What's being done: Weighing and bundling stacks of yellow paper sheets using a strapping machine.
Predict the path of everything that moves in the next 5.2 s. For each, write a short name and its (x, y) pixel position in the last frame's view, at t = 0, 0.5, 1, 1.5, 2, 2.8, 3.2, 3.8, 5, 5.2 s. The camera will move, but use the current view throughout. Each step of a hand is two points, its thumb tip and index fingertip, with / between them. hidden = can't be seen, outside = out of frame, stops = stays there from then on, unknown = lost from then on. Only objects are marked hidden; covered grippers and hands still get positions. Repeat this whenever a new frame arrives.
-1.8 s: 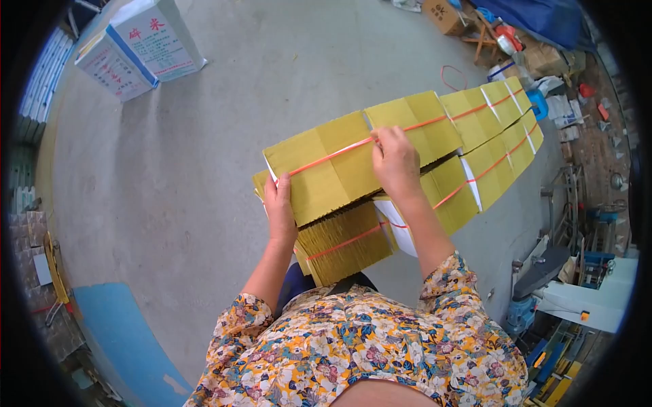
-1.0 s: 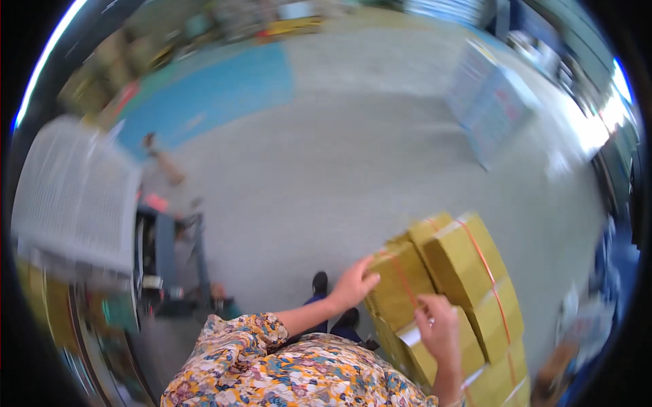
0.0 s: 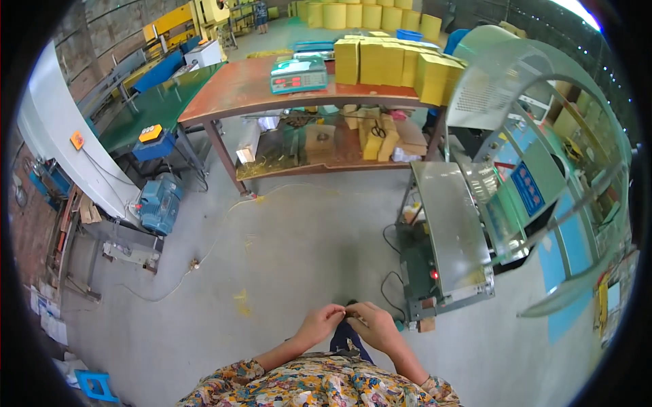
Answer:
white paper sheet: (296, 65) (296, 65) (296, 65) (300, 68) (298, 71) (296, 63) (295, 62) (297, 62) (290, 59) (286, 51)
left hand: (342, 314)/(344, 310) (312, 195)/(312, 194) (298, 85)/(298, 82) (304, 77)/(301, 75) (286, 73)/(287, 70) (296, 64)/(298, 68) (297, 64)/(297, 69) (297, 64)/(298, 68) (288, 64)/(291, 62) (278, 55)/(275, 46)
right hand: (350, 320)/(350, 309) (338, 204)/(334, 202) (306, 135)/(306, 136) (315, 102)/(312, 104) (313, 80)/(311, 83) (303, 68)/(303, 68) (303, 68)/(303, 68) (304, 69)/(303, 68) (303, 66)/(308, 68) (317, 61)/(320, 64)

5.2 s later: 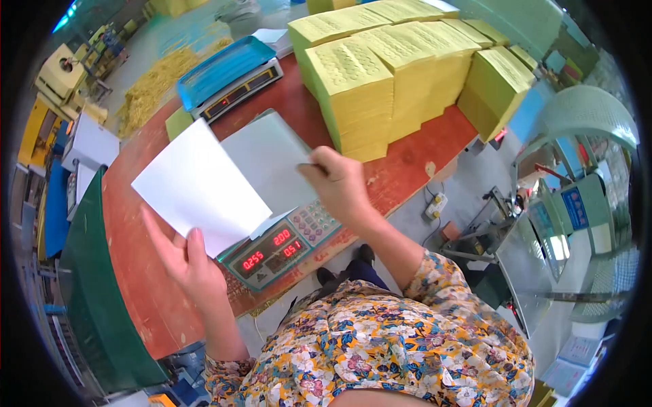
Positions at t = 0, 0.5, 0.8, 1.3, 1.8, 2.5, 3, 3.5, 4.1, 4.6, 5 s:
stack of yellow paper sheets: (352, 100) (352, 100) (352, 100) (352, 100) (352, 100) (352, 100) (352, 100) (352, 100) (355, 102) (390, 141) (420, 173)
white paper sheet: (200, 187) (211, 225) (200, 228) (268, 182) (331, 61) (324, 37) (334, 65) (332, 67) (333, 69) (364, 128) (399, 171)
white paper sheet: (271, 161) (292, 155) (261, 155) (344, 179) (417, 166) (404, 183) (393, 198) (391, 202) (391, 170) (417, 204) (408, 213)
left hand: (199, 231)/(164, 203) (203, 240)/(196, 228) (198, 259)/(199, 251) (253, 209)/(252, 186) (309, 71)/(310, 66) (300, 33)/(297, 27) (317, 68)/(314, 62) (319, 73)/(311, 71) (341, 45)/(330, 37) (369, 103)/(353, 89) (397, 144)/(388, 120)
right hand: (302, 166)/(312, 169) (315, 152)/(329, 164) (276, 138)/(278, 139) (351, 172)/(331, 169) (424, 155)/(409, 156) (419, 167)/(419, 176) (406, 180)/(407, 189) (407, 182)/(407, 191) (409, 159)/(410, 166) (430, 186)/(424, 192) (419, 208)/(409, 210)

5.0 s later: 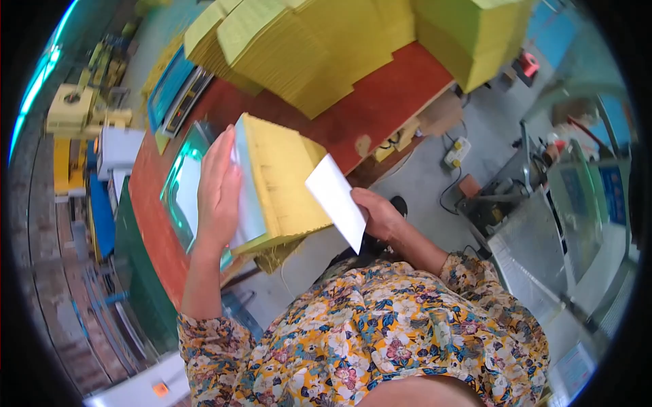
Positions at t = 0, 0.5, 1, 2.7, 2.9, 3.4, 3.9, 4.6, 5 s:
stack of yellow paper sheets: (280, 185) (434, 228) (525, 273) (530, 288) (529, 287) (532, 283) (554, 274) (567, 274) (568, 277)
white paper sheet: (336, 201) (466, 288) (539, 320) (557, 301) (555, 299) (560, 298) hidden hidden hidden
left hand: (233, 168)/(231, 135) (388, 218)/(391, 175) (522, 259)/(530, 242) (519, 249)/(517, 244) (519, 252)/(517, 245) (523, 248)/(520, 248) (548, 257)/(549, 249) (560, 249)/(558, 246) (567, 264)/(564, 257)
right hand: (351, 193)/(340, 197) (490, 286)/(481, 292) (549, 323)/(544, 324) (553, 314)/(548, 304) (551, 312)/(547, 301) (555, 307)/(555, 296) (563, 305)/(566, 304) (576, 300)/(593, 289) (576, 289)/(592, 276)

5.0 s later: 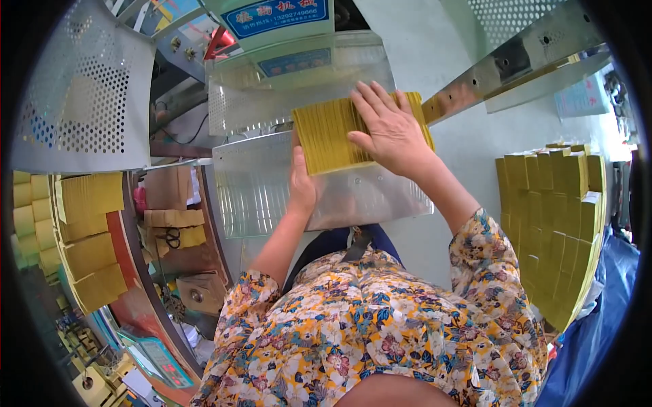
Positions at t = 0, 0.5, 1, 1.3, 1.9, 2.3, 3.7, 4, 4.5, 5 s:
stack of yellow paper sheets: (351, 133) (372, 129) (358, 134) (348, 134) (335, 160) (334, 161) (340, 113) (341, 113) (343, 115) (338, 114)
left hand: (297, 151)/(313, 137) (292, 152)/(300, 139) (289, 144)/(294, 134) (278, 145)/(292, 137) (257, 163)/(278, 162) (262, 170)/(278, 164) (288, 115)/(295, 105) (291, 115)/(299, 108) (296, 115)/(309, 112) (288, 117)/(300, 110)
right hand: (348, 139)/(353, 95) (295, 152)/(292, 112) (418, 169)/(425, 149) (395, 155)/(404, 142) (398, 141)/(389, 149) (397, 135)/(389, 146) (399, 106)/(387, 96) (394, 109)/(387, 96) (391, 108)/(380, 99) (379, 114)/(380, 100)

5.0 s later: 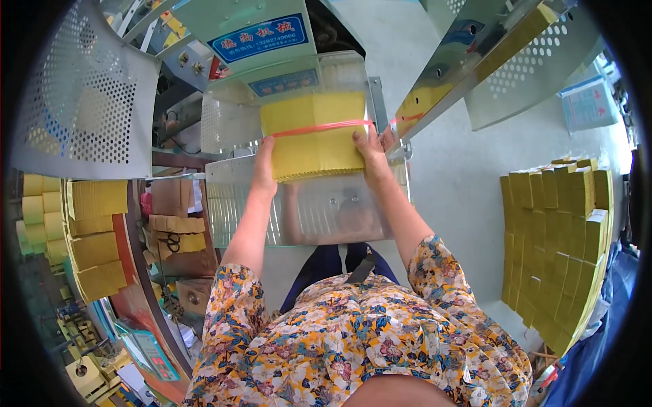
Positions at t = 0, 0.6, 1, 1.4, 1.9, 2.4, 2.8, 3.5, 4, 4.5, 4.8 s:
stack of yellow paper sheets: (316, 134) (299, 187) (306, 185) (297, 183) (410, 259) (508, 267) (564, 216) (600, 188) (599, 190) stops
white paper sheet: hidden (356, 165) (349, 162) (343, 160) (442, 248) (510, 284) (562, 243) (604, 212) hidden hidden hidden
left hand: (268, 137)/(282, 130) (240, 189)/(252, 192) (249, 184)/(253, 184) (250, 175)/(264, 174) (371, 239)/(382, 235) (503, 232)/(499, 236) (559, 179)/(555, 184) (590, 157)/(587, 162) (592, 163)/(585, 172) (594, 170)/(587, 171) (595, 162)/(594, 151)
right hand: (354, 134)/(361, 119) (363, 189)/(361, 186) (359, 177)/(358, 180) (348, 168)/(346, 167) (447, 255)/(441, 246) (517, 278)/(512, 271) (567, 237)/(563, 235) (605, 214)/(600, 207) (599, 207)/(603, 215) (598, 206)/(604, 210) (605, 197)/(608, 194)

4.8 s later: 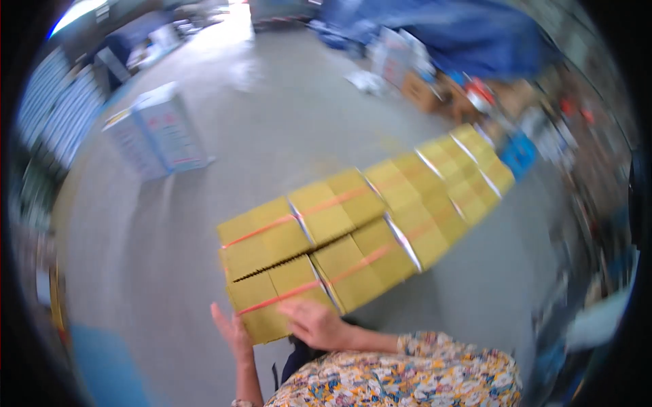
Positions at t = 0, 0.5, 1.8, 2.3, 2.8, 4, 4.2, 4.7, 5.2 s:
left hand: (234, 314)/(214, 303) outside unknown
right hand: (291, 324)/(281, 309) (326, 383)/(319, 386) unknown

